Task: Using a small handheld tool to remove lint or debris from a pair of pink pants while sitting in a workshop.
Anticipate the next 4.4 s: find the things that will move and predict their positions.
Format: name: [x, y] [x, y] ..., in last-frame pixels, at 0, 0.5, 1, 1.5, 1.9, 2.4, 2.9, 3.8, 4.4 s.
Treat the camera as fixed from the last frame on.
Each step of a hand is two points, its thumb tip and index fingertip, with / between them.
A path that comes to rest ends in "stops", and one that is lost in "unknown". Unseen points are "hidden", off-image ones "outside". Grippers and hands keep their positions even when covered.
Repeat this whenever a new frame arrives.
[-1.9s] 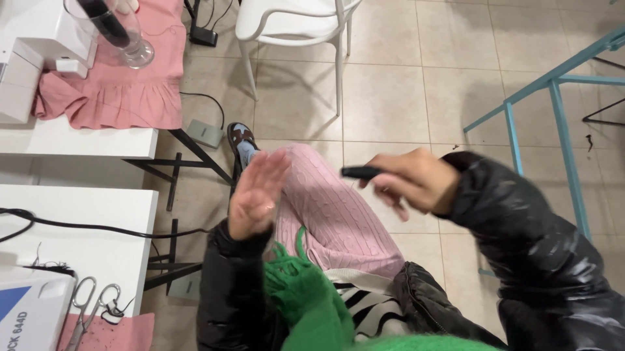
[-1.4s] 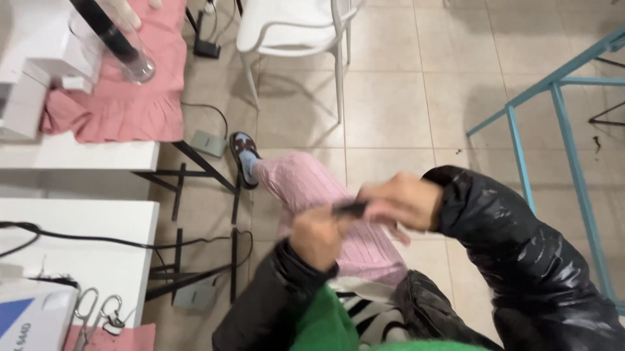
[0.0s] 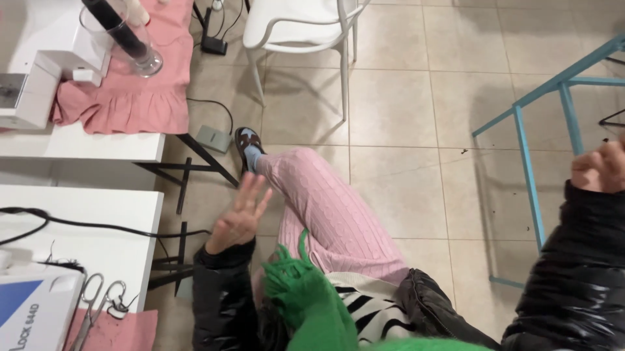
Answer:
small black thread spool: [521, 137] [592, 127] [426, 173] [386, 181] [374, 232] [359, 233] [353, 235] [352, 219] [352, 203]
left hand: [225, 222]/[227, 201] [254, 224]/[240, 192] outside/[448, 323] [380, 215]/[386, 201] [366, 215]/[373, 210] [354, 220]/[363, 215] [346, 219]/[353, 213] [345, 224]/[352, 221] [340, 222]/[344, 220]

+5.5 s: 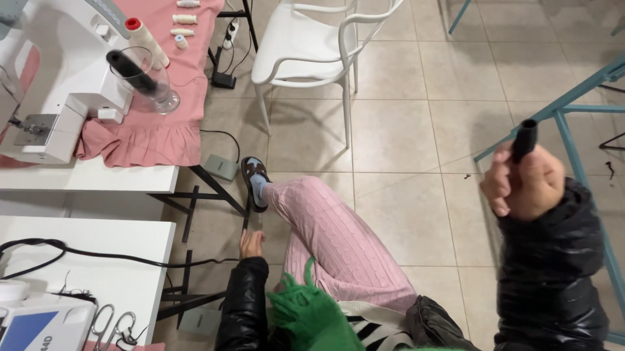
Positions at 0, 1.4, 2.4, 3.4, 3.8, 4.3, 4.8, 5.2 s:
small black thread spool: [524, 139] [360, 206] [350, 255] [346, 244] [346, 261] [384, 165] [422, 138] [381, 161]
left hand: [259, 233]/[262, 234] [351, 237]/[356, 232] [344, 247]/[346, 243] [341, 251]/[343, 246] [333, 244]/[335, 237] [302, 224]/[306, 221] [276, 246]/[277, 248] [269, 274]/[270, 257]
right hand: [539, 159]/[500, 159] [372, 225]/[373, 228] [364, 252]/[367, 254] [359, 237]/[346, 241] [358, 241]/[351, 250] [397, 171]/[379, 188] [437, 144]/[410, 158] [394, 170]/[379, 183]

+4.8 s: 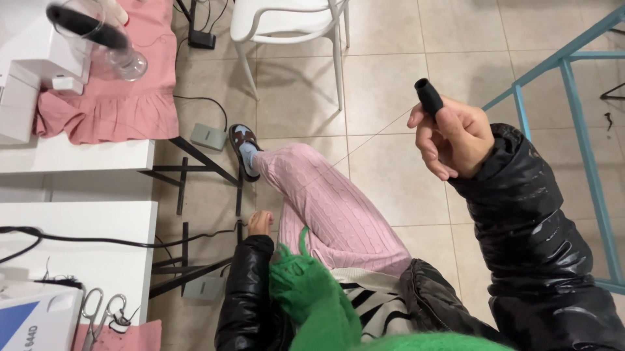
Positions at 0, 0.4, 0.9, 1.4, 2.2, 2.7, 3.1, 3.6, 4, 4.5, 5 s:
small black thread spool: [429, 98] [380, 126] [349, 173] [353, 218] [351, 191] [353, 219] [346, 198] [354, 225] [345, 184] [350, 206] [407, 109]
left hand: [270, 213]/[272, 216] [264, 240]/[265, 223] [356, 207]/[355, 183] [345, 210]/[348, 202] [341, 222]/[345, 216] [338, 220]/[342, 213] [339, 222]/[343, 215] [335, 220]/[337, 214] [335, 221]/[337, 210] [335, 217]/[338, 207] [278, 204]/[284, 208]
right hand: [446, 105]/[414, 122] [395, 137]/[377, 151] [364, 178]/[357, 190] [371, 200]/[369, 209] [367, 206]/[361, 213] [368, 217]/[359, 224] [368, 213]/[362, 221] [367, 220]/[361, 230] [365, 201]/[358, 208] [364, 212]/[345, 221] [424, 115]/[398, 132]

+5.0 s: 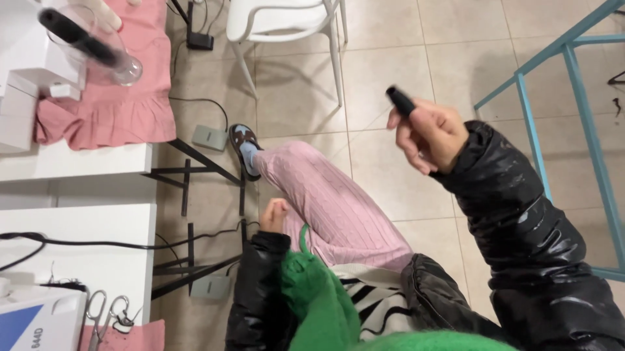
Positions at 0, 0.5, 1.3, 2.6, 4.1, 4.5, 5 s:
small black thread spool: [400, 101] [440, 70] [344, 171] [356, 200] [350, 188] [349, 211] [345, 188]
left hand: [280, 203]/[287, 206] [249, 228]/[263, 231] [347, 209]/[348, 194] [343, 210]/[343, 207] [333, 212]/[336, 206] stops
right hand: [417, 107]/[393, 125] [457, 81]/[423, 97] [359, 175]/[349, 181] [367, 210]/[351, 218] [368, 190]/[357, 199] [366, 195]/[356, 203] [361, 192]/[358, 202]

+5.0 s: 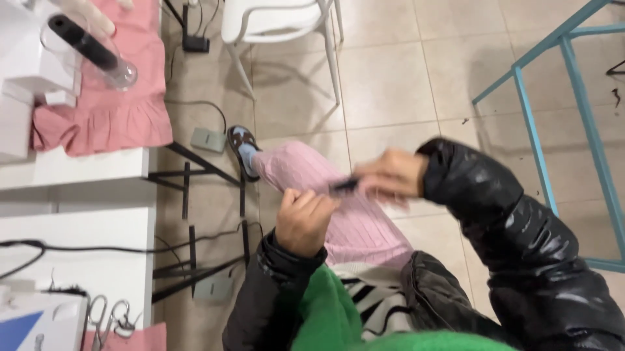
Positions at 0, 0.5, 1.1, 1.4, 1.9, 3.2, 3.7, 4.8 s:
small black thread spool: [345, 186] [348, 173] [349, 214] [347, 175] [347, 191] [341, 192] [344, 201] [341, 176]
right hand: [361, 189]/[358, 200] [369, 191]/[363, 198] [369, 190]/[356, 194] [366, 192]/[364, 199] [373, 203]/[355, 208] [361, 195]/[352, 202] [359, 209]/[344, 210] [358, 195]/[342, 193]

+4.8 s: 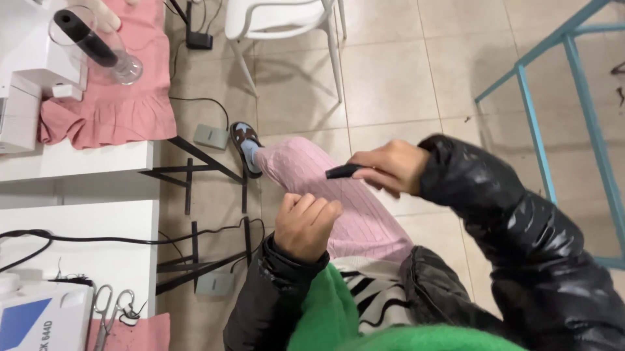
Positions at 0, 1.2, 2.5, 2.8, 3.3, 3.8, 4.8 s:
small black thread spool: [343, 172] [431, 111] [354, 238] [376, 282] [386, 319] [383, 338] [401, 309]
left hand: [335, 209]/[334, 202] [272, 189]/[272, 189] [353, 262]/[341, 205] [374, 303]/[373, 278] outside outside/[372, 344] outside/[381, 341]
right hand: [360, 191]/[344, 188] [449, 122]/[414, 130] [362, 249]/[341, 228] [385, 286]/[366, 273] [395, 332]/[378, 321] [399, 335]/[378, 314] [409, 328]/[395, 312]

